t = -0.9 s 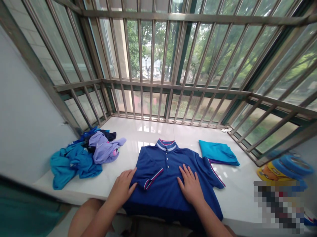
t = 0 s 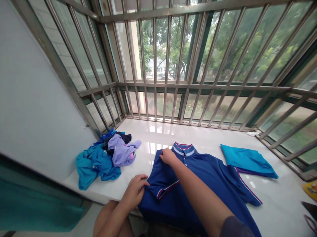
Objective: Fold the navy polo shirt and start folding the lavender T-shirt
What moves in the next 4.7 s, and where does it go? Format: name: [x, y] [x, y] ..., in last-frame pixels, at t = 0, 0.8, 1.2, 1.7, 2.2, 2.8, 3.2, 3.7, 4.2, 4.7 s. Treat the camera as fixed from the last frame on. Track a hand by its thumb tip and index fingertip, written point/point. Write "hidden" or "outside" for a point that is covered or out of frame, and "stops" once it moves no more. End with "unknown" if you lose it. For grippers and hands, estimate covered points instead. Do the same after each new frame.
navy polo shirt: [198, 188] [193, 192] [193, 189] [182, 188] [182, 190] [182, 189] [182, 189] [181, 190] [177, 189] [173, 184]
left hand: [141, 188]/[149, 186] [144, 182]/[147, 182] [161, 164]/[157, 155] [155, 164]/[152, 154] [155, 164]/[152, 154] [155, 164]/[152, 154] [155, 164]/[152, 154] [157, 159]/[155, 153] [207, 172]/[205, 172] [209, 181]/[207, 173]
right hand: [159, 154]/[162, 154] [154, 187]/[153, 176] [174, 198]/[171, 184] [236, 185]/[241, 188] [234, 179]/[233, 182] unknown

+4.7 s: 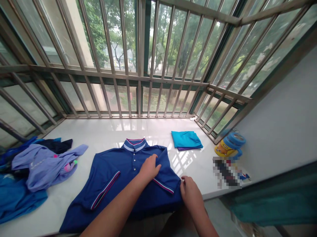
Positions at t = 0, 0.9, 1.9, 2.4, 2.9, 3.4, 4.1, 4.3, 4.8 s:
navy polo shirt: [126, 181] [134, 181] [131, 187] [133, 191] [133, 191] [133, 189] [133, 188] [133, 189] [132, 178]
left hand: [159, 165]/[159, 158] [119, 147]/[123, 146] [101, 178]/[111, 173] [91, 178]/[98, 178] [91, 181]/[97, 178] [96, 165]/[93, 165] [98, 170]/[101, 164] [98, 168]/[98, 167] [93, 150]/[95, 149]
right hand: [183, 181]/[180, 179] [167, 158]/[166, 157] [157, 174]/[150, 174] [166, 156]/[159, 154] [179, 165]/[175, 164] [168, 155]/[169, 154] [167, 160]/[164, 155] [167, 160]/[165, 156] [171, 144]/[167, 143]

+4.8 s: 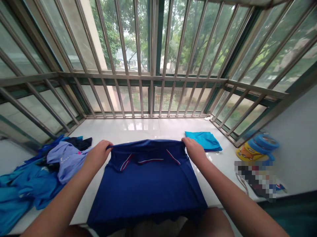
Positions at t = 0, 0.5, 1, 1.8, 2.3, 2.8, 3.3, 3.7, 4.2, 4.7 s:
navy polo shirt: [148, 179] [149, 194] [149, 188] [147, 183] [147, 185] [147, 183] [145, 186] [148, 185] [146, 185] [145, 186]
left hand: [111, 149]/[112, 148] [106, 194]/[111, 187] [118, 170]/[118, 161] [117, 156]/[115, 150] [117, 156]/[114, 151] [113, 169]/[108, 170] [109, 178]/[105, 175] [106, 180]/[105, 176] [112, 160]/[111, 155] [102, 156]/[99, 150]
right hand: [187, 146]/[182, 144] [191, 189]/[184, 178] [170, 167]/[169, 157] [169, 153]/[170, 146] [169, 153]/[170, 147] [170, 153]/[171, 146] [184, 170]/[183, 163] [186, 164]/[184, 162] [187, 175]/[183, 172] [186, 168]/[185, 169]

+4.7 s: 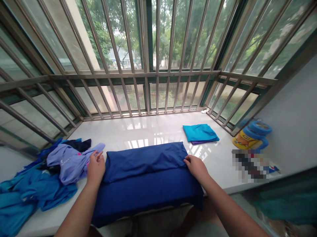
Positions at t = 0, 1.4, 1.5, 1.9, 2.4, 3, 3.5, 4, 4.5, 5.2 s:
navy polo shirt: [147, 179] [149, 194] [150, 192] [147, 180] [148, 180] [149, 180] [150, 179] [152, 184] [150, 200] [147, 169]
right hand: [185, 159]/[185, 160] [211, 203]/[212, 210] [209, 196]/[209, 197] [187, 165]/[184, 161] [193, 173]/[187, 169] [192, 167]/[188, 163] [204, 195]/[207, 191] [205, 207]/[206, 213] [220, 198]/[213, 193] [185, 147]/[186, 152]

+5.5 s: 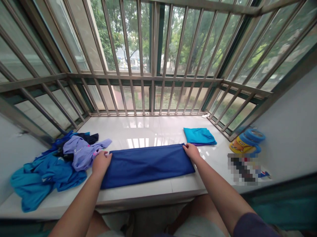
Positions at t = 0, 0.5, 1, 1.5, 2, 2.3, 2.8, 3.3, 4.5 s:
navy polo shirt: [148, 165] [148, 165] [148, 143] [155, 167] [160, 169] [161, 172] [148, 174] [147, 174] [186, 164]
left hand: [112, 152]/[110, 153] [120, 152]/[118, 152] [111, 143]/[108, 143] [112, 192]/[117, 186] [116, 199]/[119, 192] [120, 201]/[123, 196] [119, 200]/[120, 195] [108, 196]/[115, 195] [130, 166]/[127, 160]
right hand: [184, 145]/[185, 148] [183, 146]/[182, 141] [188, 140]/[185, 138] [203, 175]/[198, 171] [198, 165]/[199, 168] [194, 151]/[194, 151] [124, 196]/[121, 188] [125, 197]/[123, 189] [207, 156]/[206, 157]

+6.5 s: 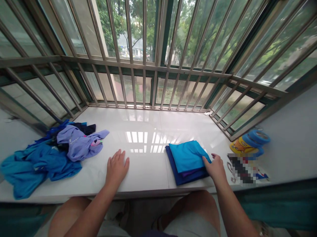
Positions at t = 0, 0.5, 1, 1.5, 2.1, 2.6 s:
navy polo shirt: [186, 176] [196, 165] [203, 145] stops
folded turquoise and purple clothes: [189, 158] [196, 150] [202, 133] stops
lavender T-shirt: [82, 142] [82, 142] [82, 142] [82, 142] [136, 159] [165, 184]
left hand: [126, 159]/[124, 153] [126, 159]/[125, 152] [126, 159]/[125, 152] [117, 152]/[117, 149] [140, 182]/[146, 171] [147, 196]/[150, 185]
right hand: [202, 156]/[208, 153] [180, 162]/[176, 152] [186, 146]/[187, 138] [179, 177]/[177, 167] [178, 174]/[176, 164] [156, 180]/[153, 174]

